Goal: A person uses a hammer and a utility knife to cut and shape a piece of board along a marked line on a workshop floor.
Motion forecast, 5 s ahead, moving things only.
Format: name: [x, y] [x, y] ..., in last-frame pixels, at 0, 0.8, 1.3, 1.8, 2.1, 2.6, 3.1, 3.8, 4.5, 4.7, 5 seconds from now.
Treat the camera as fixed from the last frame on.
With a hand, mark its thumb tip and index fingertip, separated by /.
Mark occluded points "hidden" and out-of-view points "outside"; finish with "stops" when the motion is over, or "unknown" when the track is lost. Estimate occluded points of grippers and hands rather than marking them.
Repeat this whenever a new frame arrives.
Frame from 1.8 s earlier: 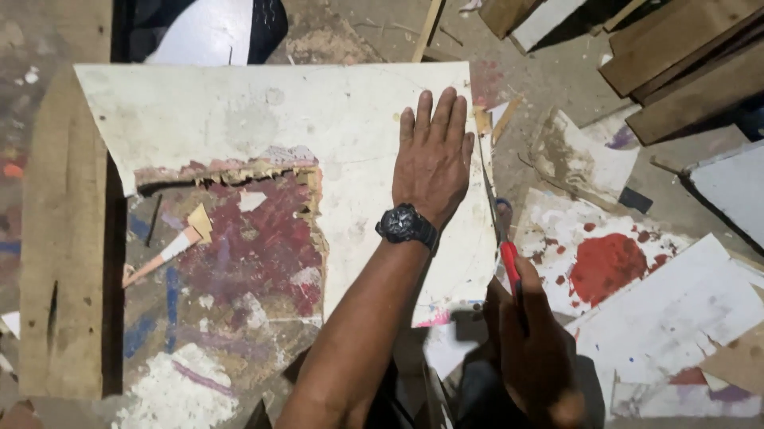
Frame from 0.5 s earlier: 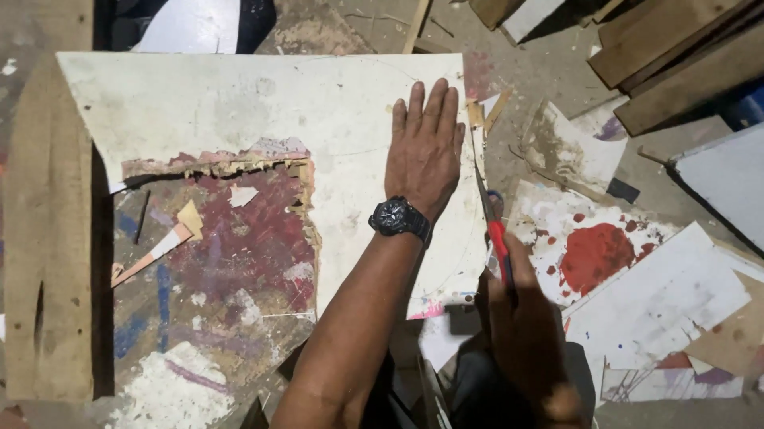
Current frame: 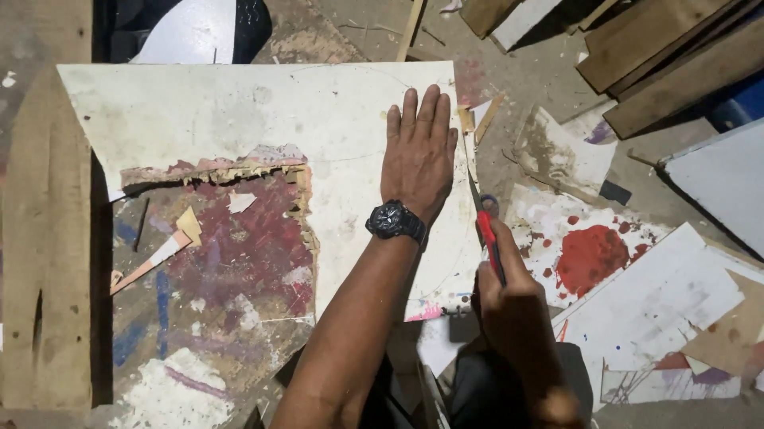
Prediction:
red-handled hand saw: [483, 220] [489, 213] [489, 219] [512, 287] [487, 217] [503, 273] [502, 271] [495, 267] [482, 221] stops
left hand: [452, 131]/[446, 94] [465, 154]/[470, 116] [464, 154]/[469, 116] [465, 153]/[468, 114] [466, 151]/[469, 114] [466, 153]/[467, 114] [468, 154]/[468, 114] [465, 151]/[465, 113] [464, 148]/[463, 111] [465, 152]/[465, 113] [461, 143]/[454, 105]
right hand: [491, 271]/[490, 222] [494, 259]/[502, 209] [501, 271]/[494, 222] [508, 348]/[518, 319] [491, 263]/[496, 247] [501, 338]/[501, 301] [512, 338]/[506, 292] [500, 328]/[471, 291] [481, 267]/[498, 221] [478, 276]/[493, 230] [472, 276]/[487, 224]

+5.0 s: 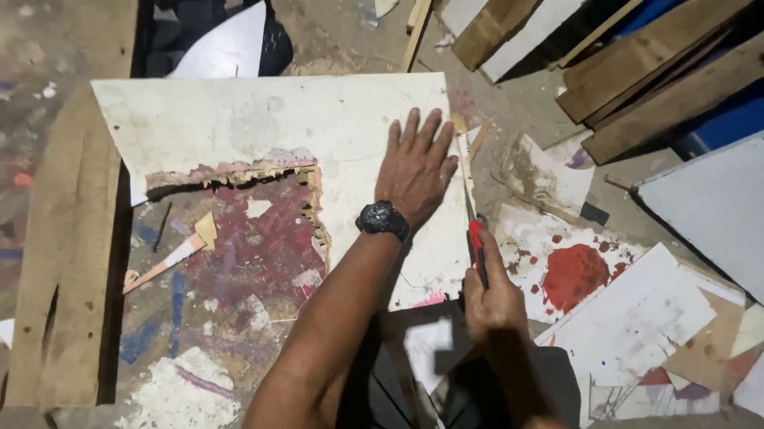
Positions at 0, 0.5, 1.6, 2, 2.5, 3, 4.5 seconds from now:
red-handled hand saw: [475, 228] [471, 197] [482, 240] [470, 209] [485, 263] [469, 212] [505, 256]
white L-shaped board: [315, 141] [304, 128] [307, 128] [307, 128] [307, 128] [307, 128] [320, 116]
left hand: [458, 158]/[452, 125] [449, 157]/[446, 128] [444, 156]/[443, 123] [447, 154]/[444, 125] [436, 157]/[443, 121] [444, 154]/[444, 121] [458, 181]/[462, 144]
right hand: [470, 274]/[483, 228] [474, 244]/[480, 202] [482, 283]/[496, 248] [469, 242]/[481, 202] [464, 321]/[467, 273] [470, 250]/[480, 208] [511, 302]/[518, 271]

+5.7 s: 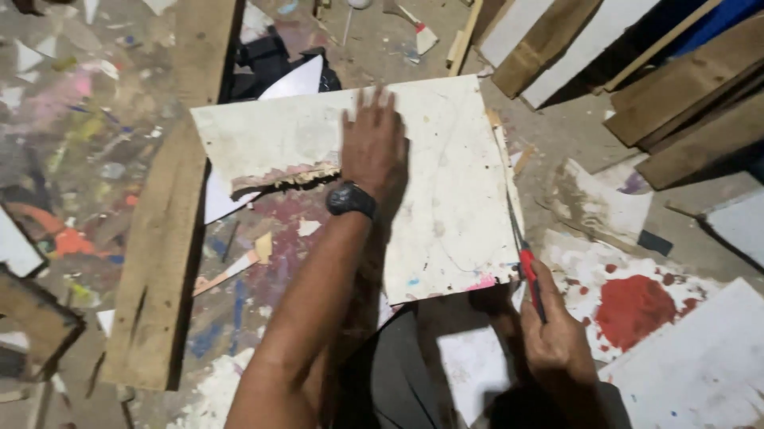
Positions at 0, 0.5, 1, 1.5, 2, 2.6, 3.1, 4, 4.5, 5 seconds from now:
red-handled hand saw: [525, 256] [524, 258] [532, 274] [538, 271] [534, 272] [524, 274] [523, 260] [537, 276] [516, 242] [513, 238]
white L-shaped board: [376, 155] [375, 148] [362, 188] [367, 219] [364, 203] [352, 197] [350, 189] stops
long wooden plank: [179, 161] [179, 161] [179, 161] [179, 161] [132, 159] [138, 136] stops
white leaf-shaped cutout: [222, 200] [222, 200] [222, 200] [255, 148] [225, 111] [204, 141] stops
left hand: [399, 128]/[393, 92] [299, 116]/[275, 85] [269, 171]/[254, 173] [261, 200]/[224, 166] [212, 162]/[225, 122] [426, 176]/[419, 150] [483, 181]/[476, 146] [490, 183]/[479, 147] stops
right hand: [525, 303]/[539, 255] [528, 306]/[536, 260] [537, 323]/[538, 275] [551, 324]/[550, 275] [546, 324]/[551, 274] [531, 323]/[533, 274] [528, 306]/[536, 259] [549, 329]/[551, 287] [525, 285]/[528, 240] [522, 279]/[522, 236]

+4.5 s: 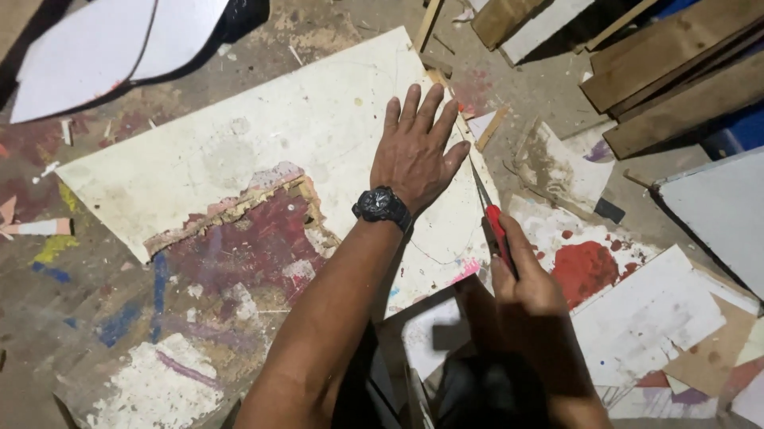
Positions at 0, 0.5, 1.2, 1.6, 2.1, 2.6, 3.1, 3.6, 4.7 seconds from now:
red-handled hand saw: [493, 214] [490, 210] [492, 214] [501, 244] [478, 210] [504, 265] [481, 218] [478, 220] [507, 297]
right hand: [499, 263]/[505, 212] [497, 258]/[499, 208] [496, 262]/[501, 211] [510, 300]/[507, 245] [480, 247]/[485, 205] [497, 329]/[478, 289] [488, 267]/[495, 218] [483, 267]/[486, 218] [521, 356]/[518, 307]

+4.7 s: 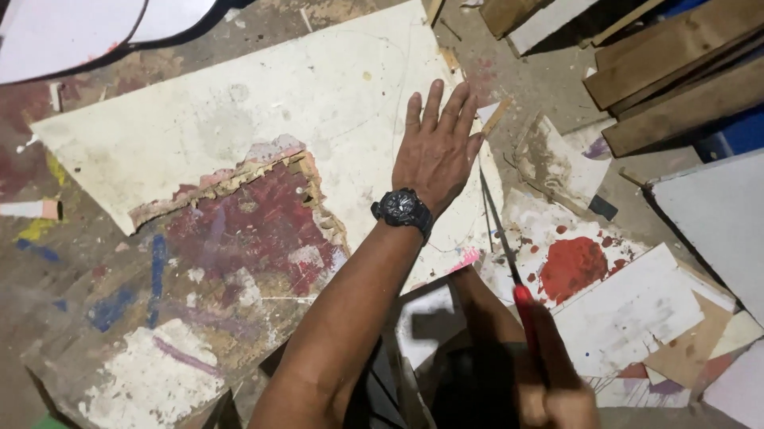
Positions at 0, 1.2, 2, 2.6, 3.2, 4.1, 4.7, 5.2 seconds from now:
red-handled hand saw: [521, 290] [502, 214] [493, 196] [495, 193] [507, 255] [494, 208] [486, 188] [485, 185]
left hand: [482, 136]/[475, 92] [489, 135]/[480, 85] [477, 133]/[477, 91] [478, 130]/[478, 87] [472, 132]/[473, 90] [476, 126]/[476, 82] [472, 161]/[470, 124] [468, 171]/[465, 123]
right hand: [534, 349]/[530, 300] [504, 266]/[510, 214] [483, 237]/[504, 189] [480, 247]/[495, 205] [489, 306]/[486, 284] [493, 250]/[501, 205] [485, 208]/[487, 187] unknown

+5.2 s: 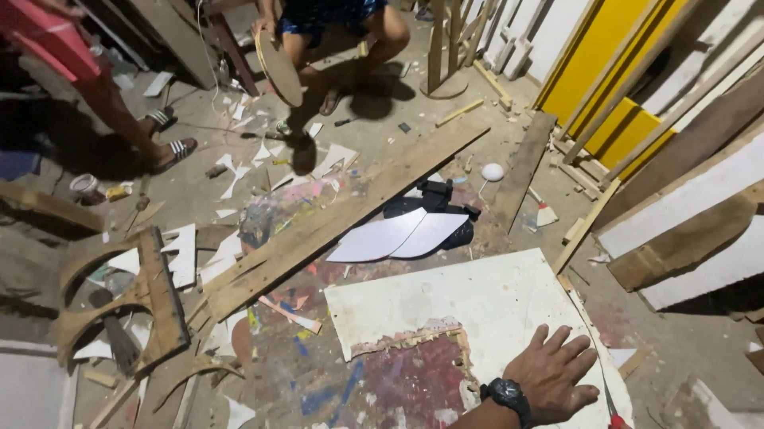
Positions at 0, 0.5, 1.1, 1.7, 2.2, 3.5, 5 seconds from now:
red-handled hand saw: [621, 428] [621, 427] [619, 425] [620, 423] [629, 423] outside [630, 422]
white L-shaped board: [460, 310] [460, 310] [460, 310] [464, 314] [465, 310] [465, 310] [460, 329]
left hand: [598, 389]/[595, 355] [596, 385]/[588, 350] [594, 387]/[588, 351] [607, 394]/[600, 358] [612, 398]/[618, 365] [597, 384]/[600, 354] [595, 351]/[583, 320]

